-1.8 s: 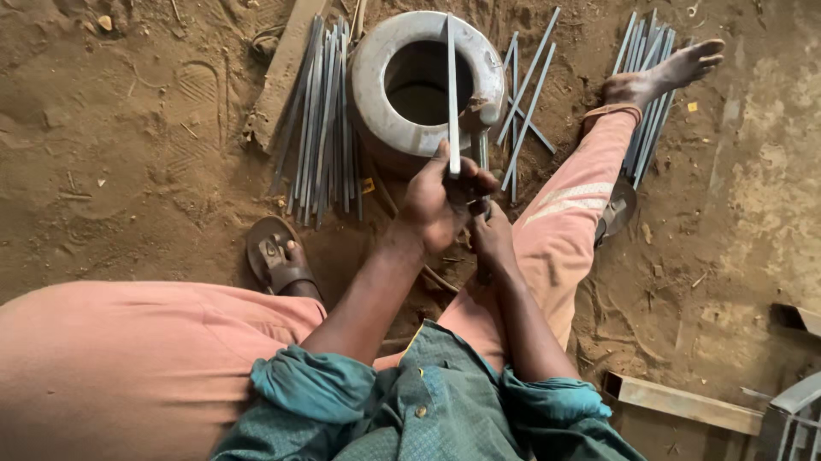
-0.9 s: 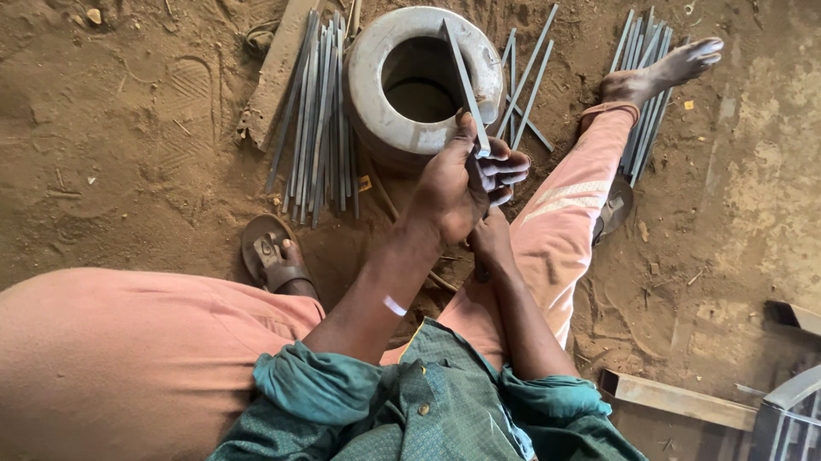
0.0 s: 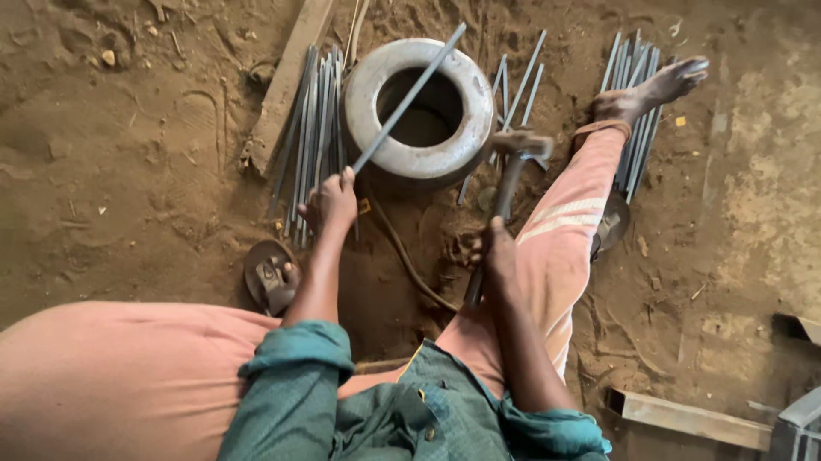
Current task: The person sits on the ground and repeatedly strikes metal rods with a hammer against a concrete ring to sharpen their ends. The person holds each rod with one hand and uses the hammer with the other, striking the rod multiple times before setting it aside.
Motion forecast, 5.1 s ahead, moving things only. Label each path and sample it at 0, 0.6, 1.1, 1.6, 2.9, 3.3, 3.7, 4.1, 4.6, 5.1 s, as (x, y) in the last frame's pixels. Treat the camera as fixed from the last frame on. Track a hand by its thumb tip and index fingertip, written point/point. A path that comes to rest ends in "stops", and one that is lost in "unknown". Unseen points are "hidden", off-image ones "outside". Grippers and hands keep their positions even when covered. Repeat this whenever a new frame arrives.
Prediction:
hammer with metal handle: (505, 199) (592, 225) (573, 225) (540, 204) (538, 74) (489, 93) (467, 123) (496, 170) (483, 181) (477, 185)
thin square metal rod: (400, 110) (421, 132) (406, 139) (390, 114) (434, 119) (434, 128) (435, 139) (441, 146) (445, 136) (428, 128)
left hand: (347, 170)/(344, 182) (373, 123)/(385, 83) (337, 91)/(331, 73) (360, 196)/(357, 197) (428, 179)/(432, 197) (431, 179)/(433, 194) (431, 194)/(434, 207) (437, 191)/(448, 210) (443, 163)/(471, 169) (439, 199)/(426, 208)
right hand: (497, 219)/(483, 233) (582, 238)/(552, 237) (557, 243)/(531, 246) (533, 220)/(510, 227) (511, 124)/(513, 127) (486, 143)/(485, 155) (468, 152)/(470, 156) (488, 199)/(490, 208) (475, 212)/(478, 215) (469, 212)/(475, 224)

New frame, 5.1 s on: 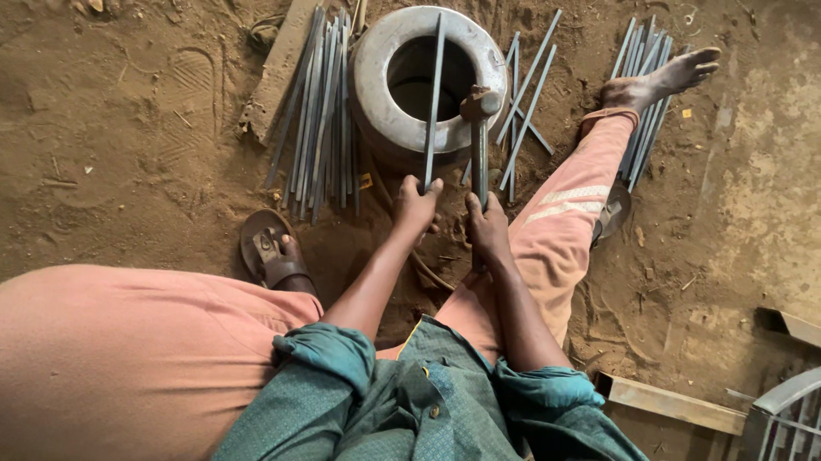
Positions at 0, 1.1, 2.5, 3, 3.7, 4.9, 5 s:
hammer with metal handle: (480, 166) (485, 167) (539, 78) (467, 103) (485, 173) (474, 210) (469, 230)
thin square metal rod: (434, 105) (436, 89) (426, 107) (428, 95) (447, 94) (421, 87) (415, 93)
left hand: (440, 179)/(426, 187) (422, 151)/(428, 171) (420, 176)/(418, 197) (416, 185)/(416, 206) (442, 138)/(467, 147) (417, 155)/(412, 164) (404, 174)/(392, 181)
right hand: (470, 193)/(475, 206) (478, 189)/(473, 204) (525, 114)/(512, 135) (464, 137)/(468, 147) (473, 203)/(470, 218) (468, 222)/(456, 235) (461, 245)/(448, 260)

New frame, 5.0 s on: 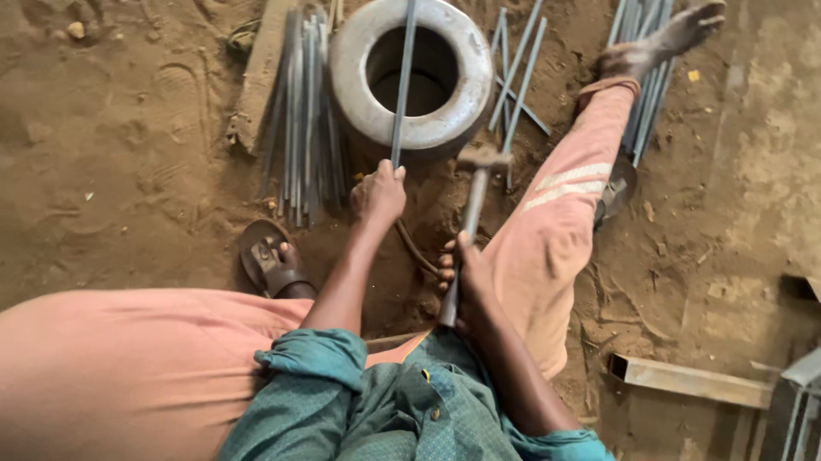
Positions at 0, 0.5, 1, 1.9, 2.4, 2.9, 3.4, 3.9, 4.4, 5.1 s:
hammer with metal handle: (471, 220) (455, 247) (441, 214) (447, 250) (458, 254) (460, 266) (452, 261) (442, 247) (447, 242) (550, 126)
thin square metal rod: (403, 85) (475, 86) (466, 63) (526, 52) stops
thin square metal rod: hidden hidden hidden hidden hidden (320, 104) (332, 117) (380, 93) (414, 100) (421, 86)
left hand: (401, 169)/(389, 176) (482, 142)/(452, 141) (525, 115)/(510, 107) (429, 182)/(413, 179) (321, 177)/(289, 161) (330, 180)/(309, 176) (347, 146)/(349, 149) (394, 147)/(395, 156) (406, 152)/(414, 168) (407, 154)/(402, 163)
right hand: (465, 236)/(453, 252) (451, 241)/(443, 256) (432, 239)/(428, 255) (437, 234)/(435, 251) (454, 246)/(447, 260) (457, 265)/(451, 278) (447, 254)/(441, 268) (434, 236)/(429, 251) (439, 227)/(434, 246) (525, 178)/(514, 187)

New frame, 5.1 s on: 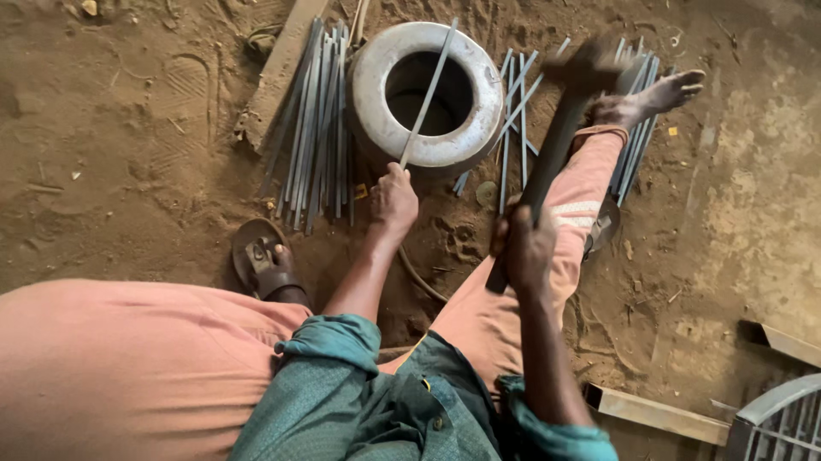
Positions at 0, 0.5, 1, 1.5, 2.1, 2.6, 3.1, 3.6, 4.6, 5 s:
hammer with metal handle: (549, 160) (492, 113) (484, 176) (548, 54) (490, 166) (468, 182) (470, 179) (470, 179) (556, 217) (536, 214)
thin square metal rod: (425, 109) (425, 105) (421, 106) (421, 110) (410, 103) (427, 104) (429, 98) (418, 106) (411, 112) (406, 117)
left hand: (406, 171)/(399, 179) (406, 171)/(400, 176) (407, 169)/(397, 174) (397, 184)/(390, 181) (396, 179)/(387, 182) (429, 150)/(440, 158) (437, 148)/(444, 159) (417, 182)/(418, 185) (382, 114)/(365, 73) (332, 104)/(340, 60)
right hand: (522, 205)/(511, 212) (481, 154)/(480, 162) (476, 201)/(477, 215) (513, 95)/(514, 102) (487, 191)/(491, 198) (462, 210)/(465, 221) (462, 210)/(467, 223) (463, 211)/(466, 225) (545, 232)/(521, 235) (527, 229)/(505, 236)

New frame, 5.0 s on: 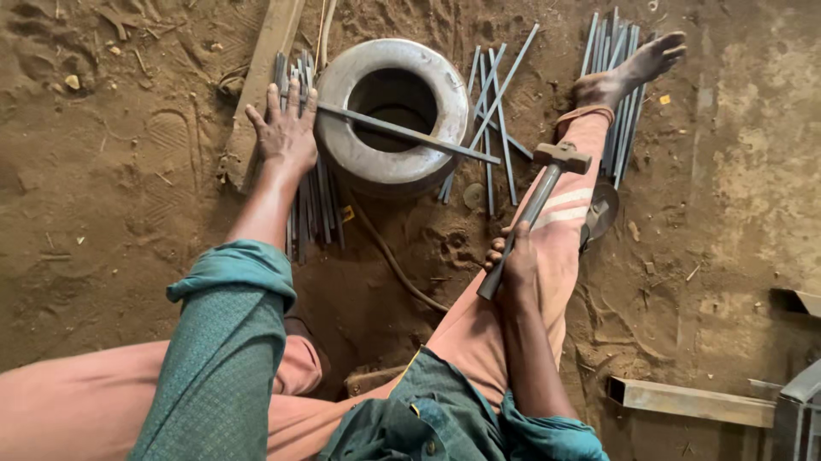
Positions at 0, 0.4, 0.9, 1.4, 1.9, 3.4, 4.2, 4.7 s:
hammer with metal handle: (534, 207) (528, 204) (507, 201) (505, 193) (497, 178) (479, 172) (484, 131) (482, 169)
thin square metal rod: (391, 129) (383, 147) (388, 131) (404, 131) (404, 134) (401, 119) (400, 113) (395, 120)
left hand: (313, 130)/(313, 86) (304, 185)/(307, 184) (423, 223)/(408, 221) (433, 222)/(417, 223) (425, 210)/(421, 218) (408, 195)/(401, 193) (407, 193)/(397, 189) (391, 189)/(388, 188)
right hand: (527, 225)/(506, 234) (523, 216)/(503, 227) (505, 212)/(490, 225) (505, 209)/(489, 224) (489, 211)/(482, 221) (470, 201)/(470, 216) (479, 176)/(483, 179) (474, 199)/(475, 211)

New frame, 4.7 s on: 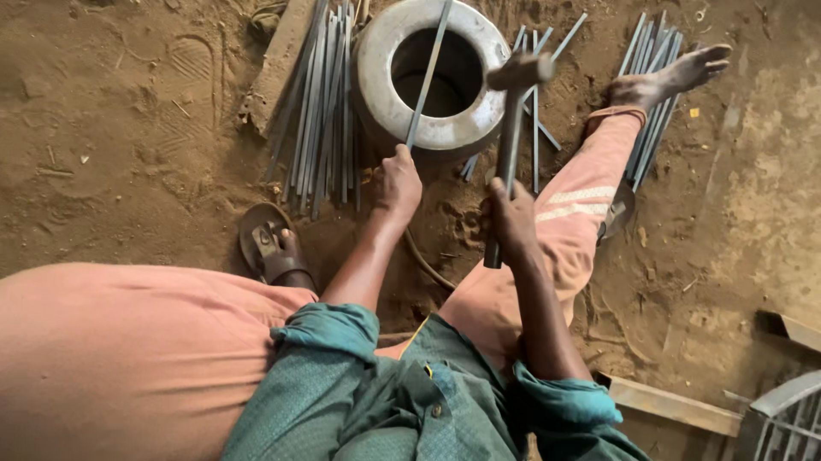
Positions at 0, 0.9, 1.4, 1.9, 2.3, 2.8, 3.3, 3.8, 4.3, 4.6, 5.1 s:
hammer with metal handle: (508, 151) (598, 80) (500, 170) (490, 171) (491, 171) (565, 39) (505, 144) (493, 159) stops
thin square metal rod: (425, 90) (425, 100) (433, 97) (426, 100) (423, 93) (428, 98) (429, 97) (438, 97) (439, 98) (435, 99) (427, 107)
left hand: (408, 160)/(405, 159) (428, 160)/(427, 170) (435, 143)/(444, 151) (433, 164)/(426, 166) (416, 170)/(408, 175) (402, 183)/(402, 184) (428, 167)/(422, 174) (440, 151)/(444, 162) (439, 148)/(443, 157) (431, 151)/(440, 158) (420, 168)/(428, 177)
right hand: (495, 180)/(493, 193) (568, 124)/(557, 139) (489, 198)/(488, 213) (480, 197)/(480, 212) (483, 192)/(481, 212) (535, 67)/(524, 79) (503, 164)/(503, 175) (484, 188)/(484, 203) stops

